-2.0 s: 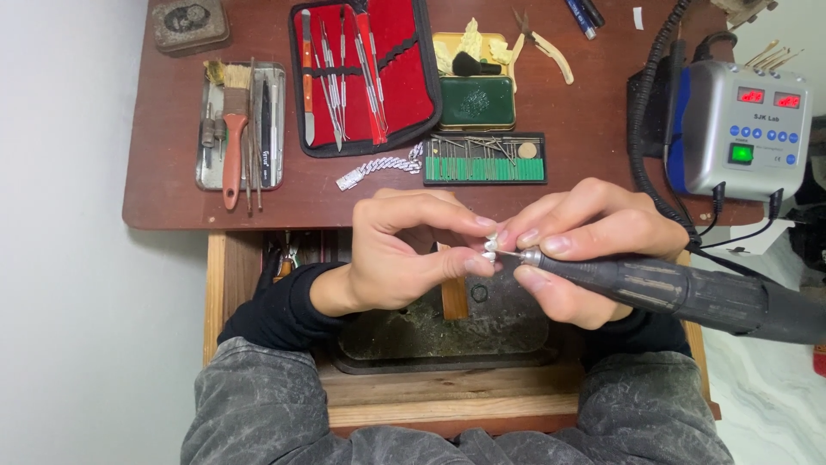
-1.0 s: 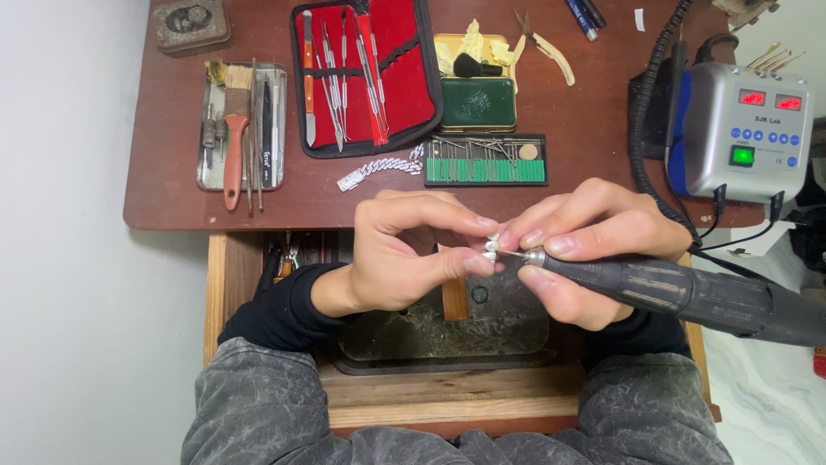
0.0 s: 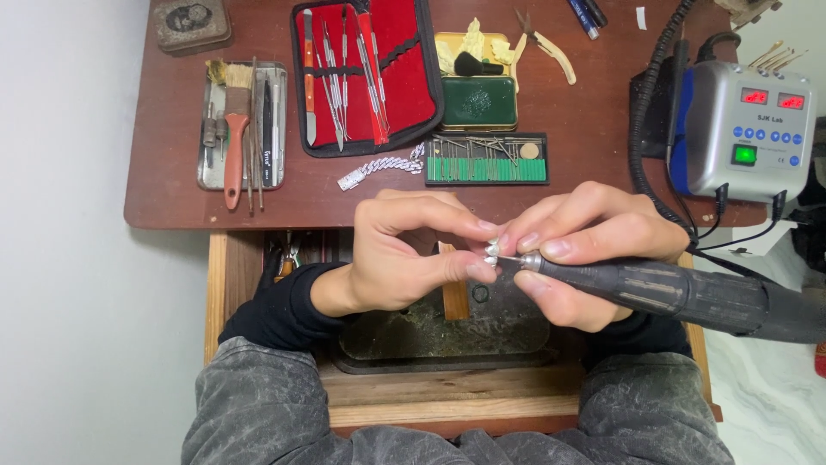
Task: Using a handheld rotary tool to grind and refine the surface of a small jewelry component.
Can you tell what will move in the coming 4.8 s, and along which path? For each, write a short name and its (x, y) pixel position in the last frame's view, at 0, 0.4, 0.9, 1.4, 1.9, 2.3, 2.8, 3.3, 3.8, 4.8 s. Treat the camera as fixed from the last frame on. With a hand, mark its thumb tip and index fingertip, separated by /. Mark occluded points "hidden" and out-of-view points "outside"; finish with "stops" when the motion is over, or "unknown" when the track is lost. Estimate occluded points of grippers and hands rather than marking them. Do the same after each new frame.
black rotary tool handpiece: (671, 289) (673, 292) (673, 289) (673, 290) (672, 291) (673, 293) (680, 291) (683, 265) (677, 259) (687, 293)
left hand: (492, 276)/(487, 232) (492, 275)/(488, 233) (491, 274)/(487, 232) (492, 273)/(488, 232) (492, 275)/(490, 232) (492, 275)/(491, 232) (494, 272)/(495, 232) (491, 268)/(503, 236) (490, 274)/(504, 240) (490, 276)/(466, 247)
right hand: (521, 274)/(554, 255) (524, 275)/(558, 255) (522, 275)/(555, 252) (524, 273)/(554, 255) (523, 275)/(555, 252) (525, 273)/(557, 253) (531, 274)/(560, 255) (537, 273)/(560, 248) (531, 270)/(558, 243) (542, 280)/(572, 254)

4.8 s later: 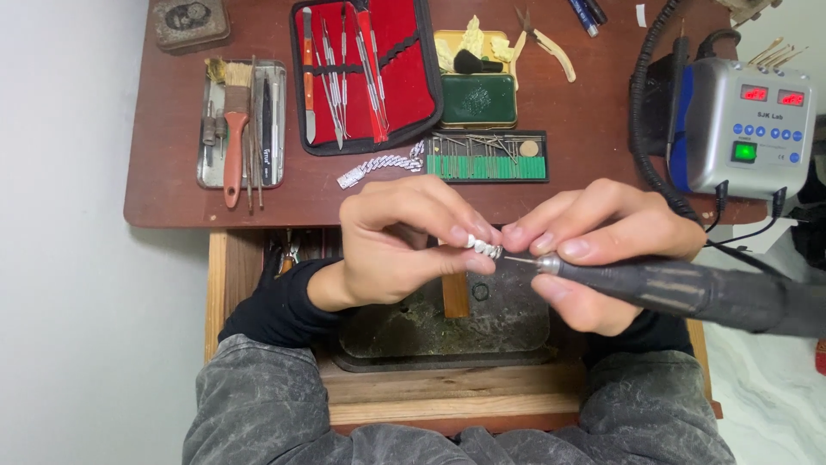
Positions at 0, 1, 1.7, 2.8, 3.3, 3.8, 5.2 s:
black rotary tool handpiece: (685, 291) (661, 286) (662, 283) (662, 279) stops
right hand: (541, 278)/(571, 252) (511, 286)/(541, 261) (512, 283)/(542, 257) (515, 281)/(540, 253) stops

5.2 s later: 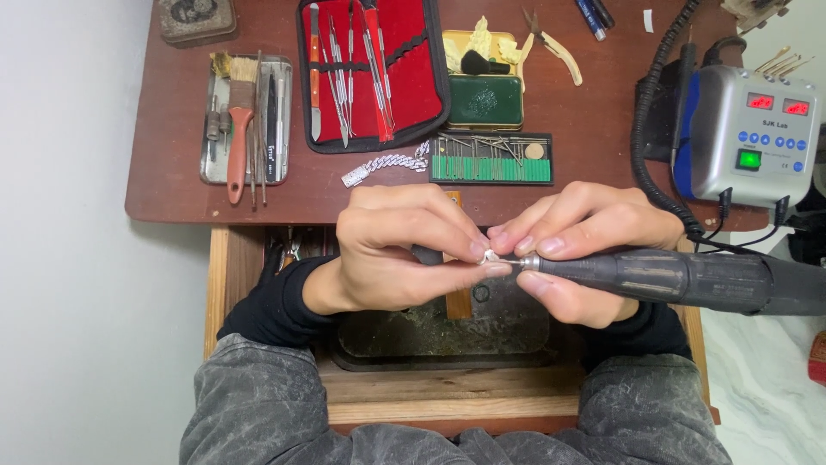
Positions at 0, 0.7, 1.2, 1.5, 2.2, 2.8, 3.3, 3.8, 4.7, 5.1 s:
black rotary tool handpiece: (671, 279) (671, 278) (675, 276) (681, 293) stops
small silver jewelry piece: (490, 257) (490, 255) (492, 253) (488, 236) (496, 241) stops
left hand: (503, 272)/(482, 252) (505, 271)/(480, 252) (504, 268)/(483, 244) (504, 252)/(471, 192) (500, 258)/(484, 233) stops
right hand: (524, 278)/(546, 251) (523, 278)/(545, 251) (528, 276)/(555, 248) (538, 270)/(567, 248) (521, 276)/(558, 253) stops

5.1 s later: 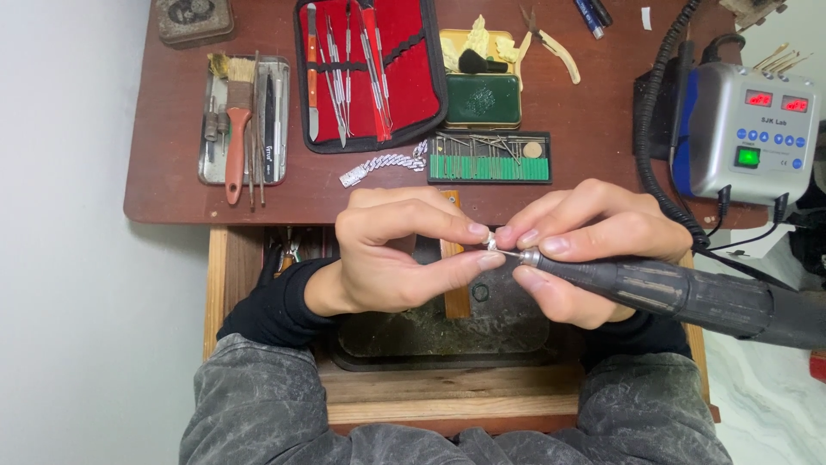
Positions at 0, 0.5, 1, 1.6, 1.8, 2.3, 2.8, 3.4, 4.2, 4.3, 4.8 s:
black rotary tool handpiece: (671, 291) (672, 293) (673, 292) (670, 294) (670, 293) (670, 296) (669, 297) (682, 277) (668, 267) (667, 266) (664, 272)
small silver jewelry piece: (490, 242) (491, 243) (493, 243) (489, 244) (491, 248) (488, 251) (488, 251) (494, 225) (483, 228) (487, 228) (490, 220)
left hand: (500, 260)/(478, 234) (501, 262)/(478, 236) (500, 262)/(480, 239) (500, 267)/(473, 244) (499, 270)/(474, 248) (500, 273)/(475, 248) (497, 273)/(475, 250) (494, 243)/(481, 206) (487, 242)/(477, 209) (491, 235)/(486, 214) (475, 229)/(480, 223)
right hand: (521, 272)/(554, 253) (521, 274)/(552, 252) (523, 270)/(555, 250) (519, 275)/(551, 253) (520, 269)/(552, 250) (521, 277)/(556, 256) (518, 280)/(554, 261) (536, 254)/(567, 234) (522, 261)/(550, 235) (524, 260)/(554, 233) (525, 265)/(566, 234)

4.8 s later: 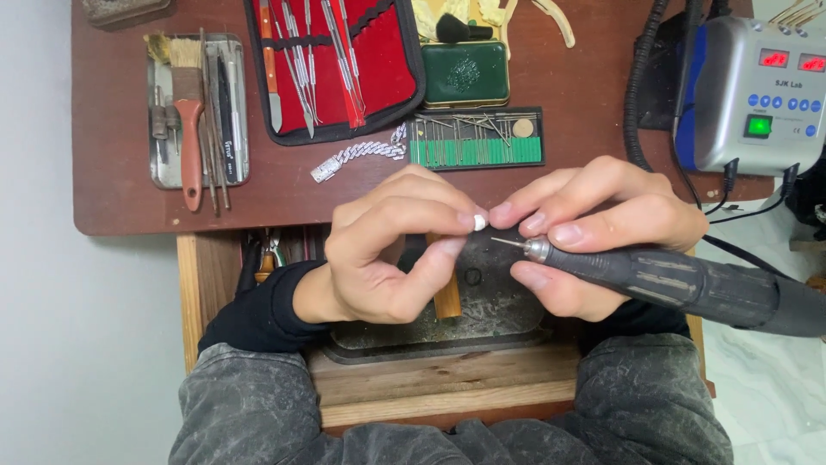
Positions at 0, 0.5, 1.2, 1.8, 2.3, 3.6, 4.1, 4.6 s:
black rotary tool handpiece: (680, 282) (671, 290) (668, 269) stops
small silver jewelry piece: (479, 222) (472, 245) (482, 256) stops
left hand: (462, 232)/(467, 226) (487, 256)/(461, 227) (494, 269)/(466, 258) (492, 269)/(465, 258) (488, 271)/(464, 258) (487, 273)/(463, 261) stops
right hand: (520, 269)/(566, 237) (514, 276)/(552, 252) (514, 279)/(540, 251) stops

